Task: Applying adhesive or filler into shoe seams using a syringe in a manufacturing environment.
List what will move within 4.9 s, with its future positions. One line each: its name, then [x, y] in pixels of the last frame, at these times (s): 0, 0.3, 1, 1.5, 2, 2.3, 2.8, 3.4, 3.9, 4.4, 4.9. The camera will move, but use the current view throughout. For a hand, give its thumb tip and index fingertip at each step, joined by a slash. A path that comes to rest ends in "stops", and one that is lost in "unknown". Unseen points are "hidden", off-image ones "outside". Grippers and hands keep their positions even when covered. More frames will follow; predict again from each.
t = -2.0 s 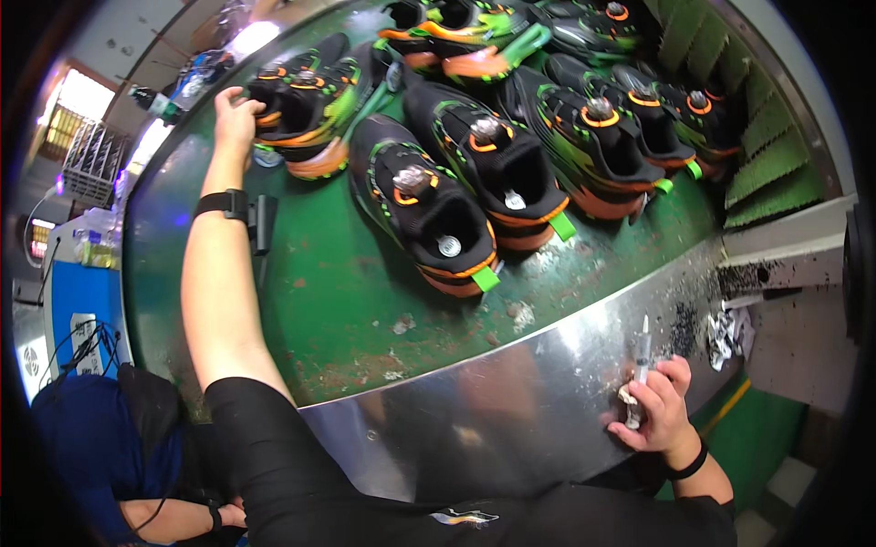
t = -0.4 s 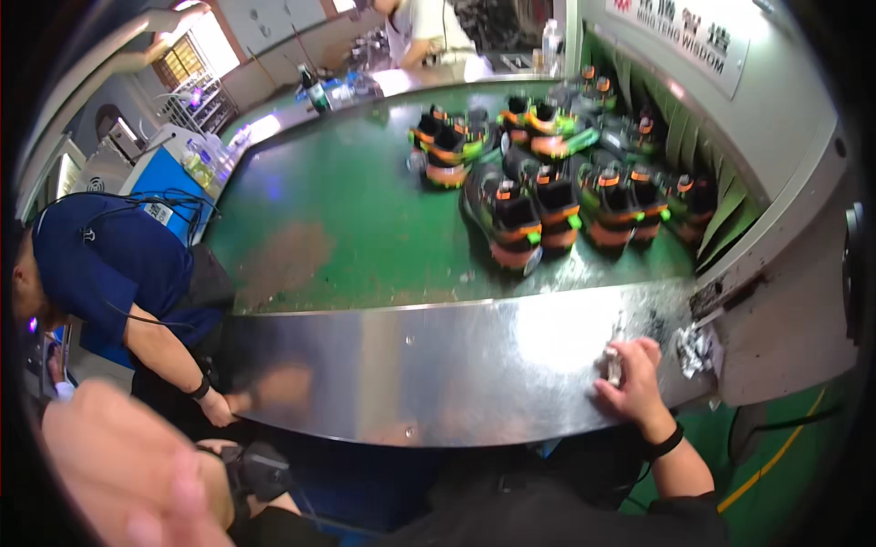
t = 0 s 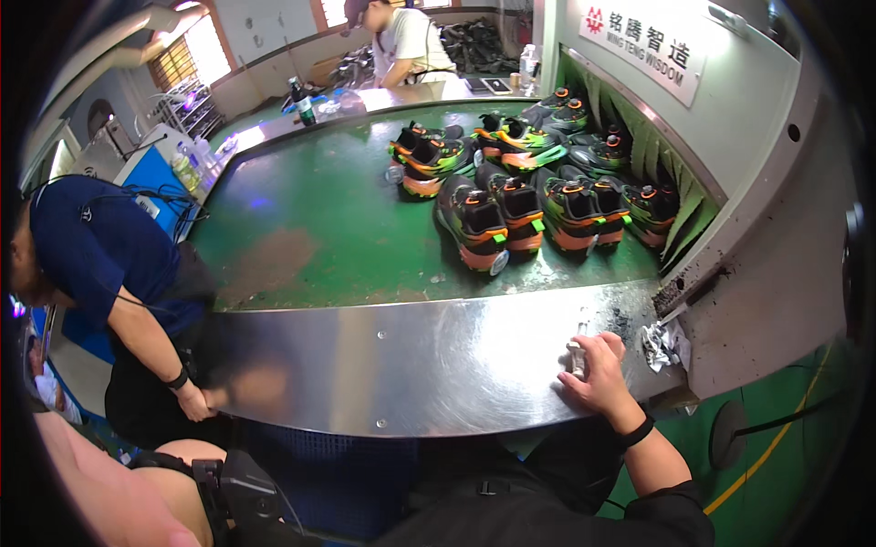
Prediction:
clear syringe with taped flange: [579, 353] [571, 356] [584, 354] [593, 356] [561, 300] [599, 354] [594, 357] [593, 361] [591, 318] [618, 361] [608, 335]
small syringe needle tip: hidden hidden hidden hidden [550, 245] hidden hidden hidden [577, 268] hidden hidden
left hand: outside/[111, 511] outside/[111, 490] [347, 504]/[305, 447] [322, 403]/[303, 369] unknown
right hand: [562, 378]/[577, 341] [559, 381]/[571, 347] [569, 379]/[582, 343] [577, 385]/[590, 347] [547, 358]/[552, 303] [587, 380]/[599, 340] [578, 385]/[592, 347] [577, 387]/[591, 347] [577, 376]/[587, 323] [627, 359]/[618, 353] [612, 347]/[603, 341]

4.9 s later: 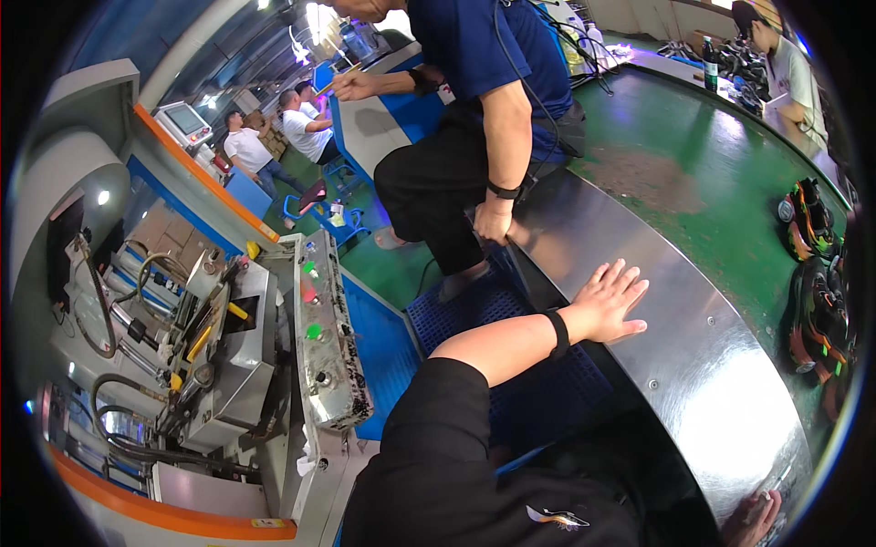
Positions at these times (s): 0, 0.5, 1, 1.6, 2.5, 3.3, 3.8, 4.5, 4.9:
clear syringe with taped flange: [769, 492] [760, 495] [761, 499] [762, 505] [750, 538] [749, 528] [757, 489] [739, 495] [733, 491]
small syringe needle tip: hidden hidden hidden hidden [764, 514] [762, 505] [766, 488] [769, 456] [767, 452]
right hand: [761, 504]/[763, 493] [759, 506]/[761, 493] [763, 499]/[760, 493] [747, 518]/[754, 511] outside outside/[736, 541] [741, 507]/[747, 497] [722, 524]/[732, 506] [722, 520]/[727, 502]

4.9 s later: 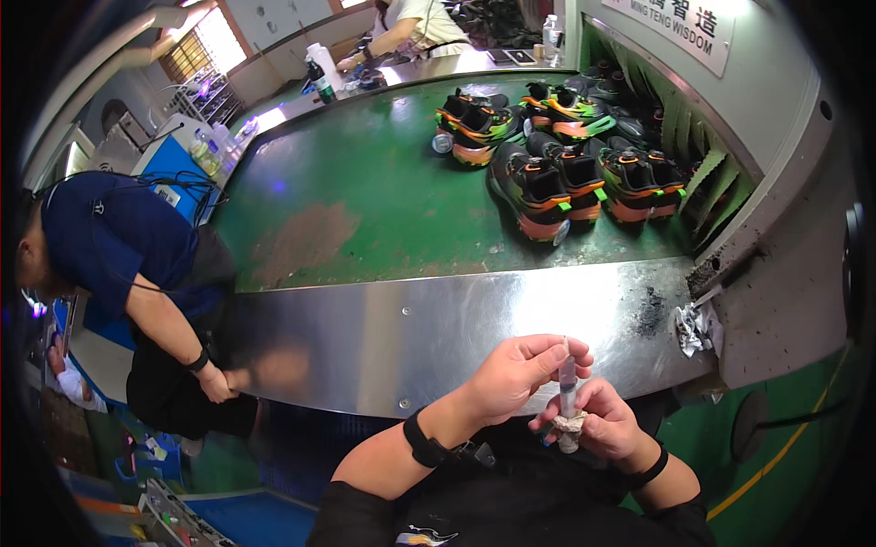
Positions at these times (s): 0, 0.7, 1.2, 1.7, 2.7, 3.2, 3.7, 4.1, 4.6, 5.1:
clear syringe with taped flange: [568, 399] [554, 359] [659, 301] [640, 323] [624, 315] [631, 340] [657, 327] [646, 305] [494, 253] [495, 241]
white plastic bottle: hidden hidden hidden hidden hidden hidden [397, 190] [411, 294] [409, 308] [422, 304]
left hand: [558, 345]/[582, 353] [545, 315]/[553, 330] [548, 326]/[541, 318] [601, 253]/[592, 238] unknown
right hand: [590, 421]/[576, 407] [550, 374]/[554, 358] [649, 315]/[652, 301] [627, 341]/[628, 330] [613, 349]/[621, 332] [617, 356]/[618, 335] [651, 350]/[654, 323] [636, 337]/[641, 281] [515, 269]/[531, 245] [520, 256]/[525, 226]

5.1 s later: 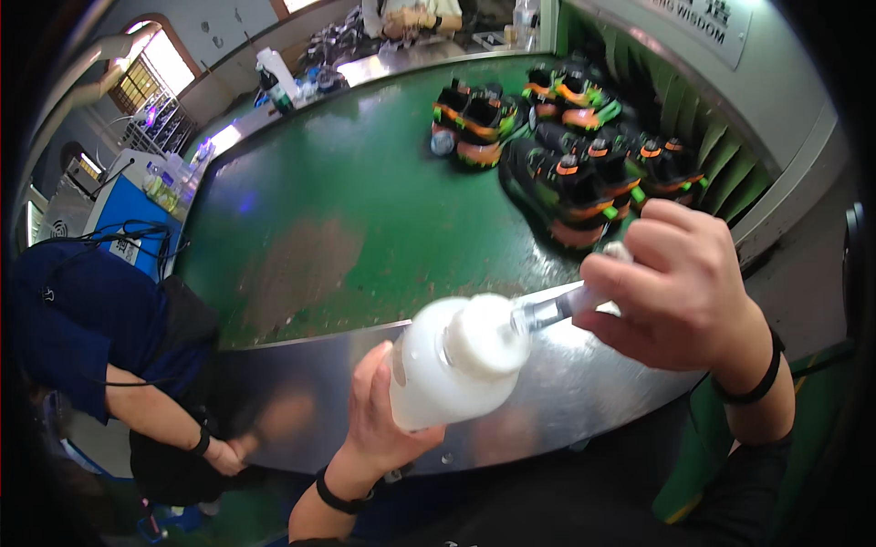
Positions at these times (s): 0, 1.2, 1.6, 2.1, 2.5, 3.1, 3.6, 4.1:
clear syringe with taped flange: [564, 304] [589, 414] [592, 426] [597, 450] [591, 453] [588, 446] stops
white plastic bottle: [454, 362] [457, 402] [464, 413] [488, 427] [496, 433] [498, 430] [502, 429] hidden
left hand: [435, 409]/[385, 358] [439, 430]/[495, 396] [441, 440]/[501, 407] [484, 448]/[547, 434] [498, 451]/[558, 443] [495, 444]/[556, 438] [493, 435]/[549, 428] unknown
right hand: [591, 316]/[605, 287] [614, 427]/[593, 396] [610, 439]/[594, 409] [612, 459]/[600, 436] [604, 462]/[598, 439] [603, 453]/[606, 436] [607, 448]/[614, 447] [607, 449]/[620, 456]

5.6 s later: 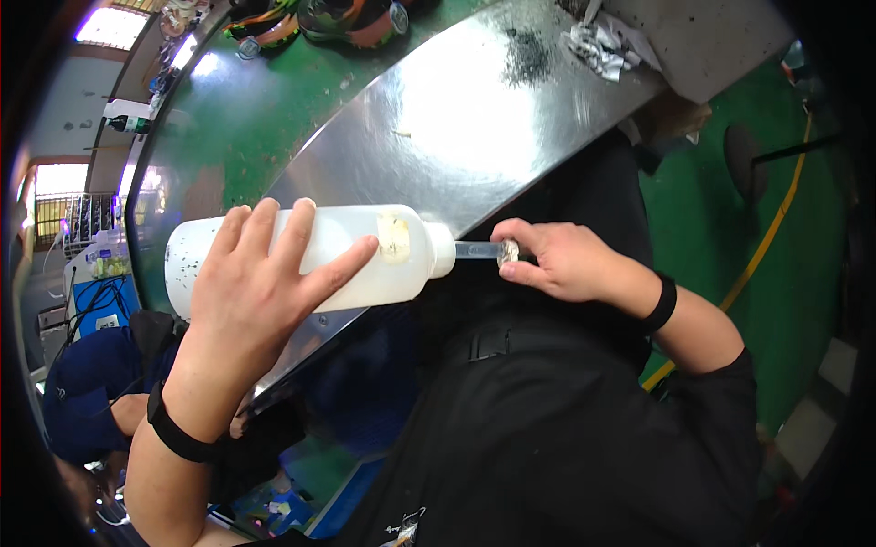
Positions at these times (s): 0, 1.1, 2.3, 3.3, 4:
clear syringe with taped flange: [490, 250] [494, 254] [492, 245] [487, 246] [668, 139]
white plastic bottle: [309, 257] [318, 263] [326, 252] [321, 256] [241, 115]
left hand: [304, 274]/[374, 240] [308, 271]/[383, 238] [307, 275]/[387, 232] [281, 272]/[333, 228] [310, 244]/[156, 160]
right hand: [507, 271]/[504, 242] [505, 275]/[504, 241] [523, 264]/[520, 218] [513, 250]/[517, 247] [690, 160]/[672, 153]

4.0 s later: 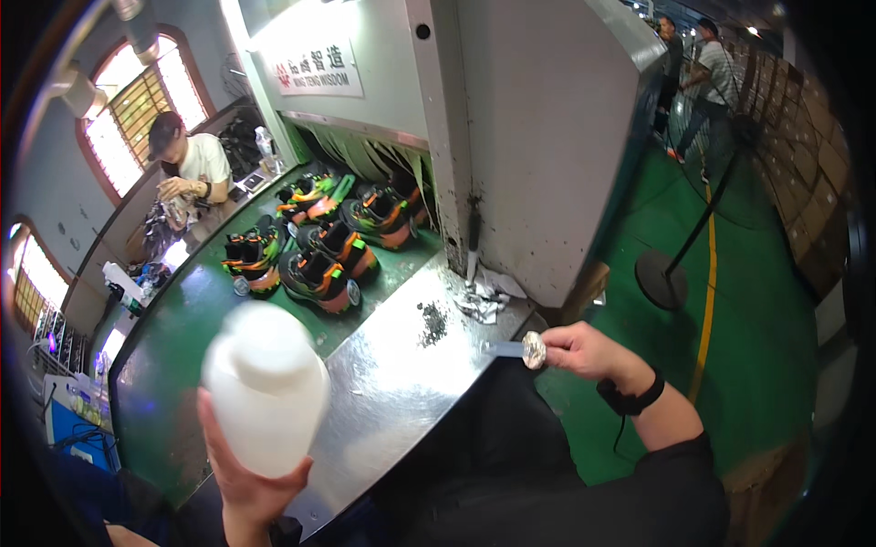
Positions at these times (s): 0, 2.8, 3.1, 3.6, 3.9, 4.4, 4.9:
clear syringe with taped flange: [520, 350] [477, 419] [467, 437] [475, 416] [439, 404] [284, 431] [290, 431]
right hand: [538, 356]/[527, 357] [490, 425]/[486, 426] [475, 442]/[478, 444] [481, 428]/[480, 432] [454, 430]/[442, 428] [402, 435]/[391, 417] [494, 317]/[499, 313]

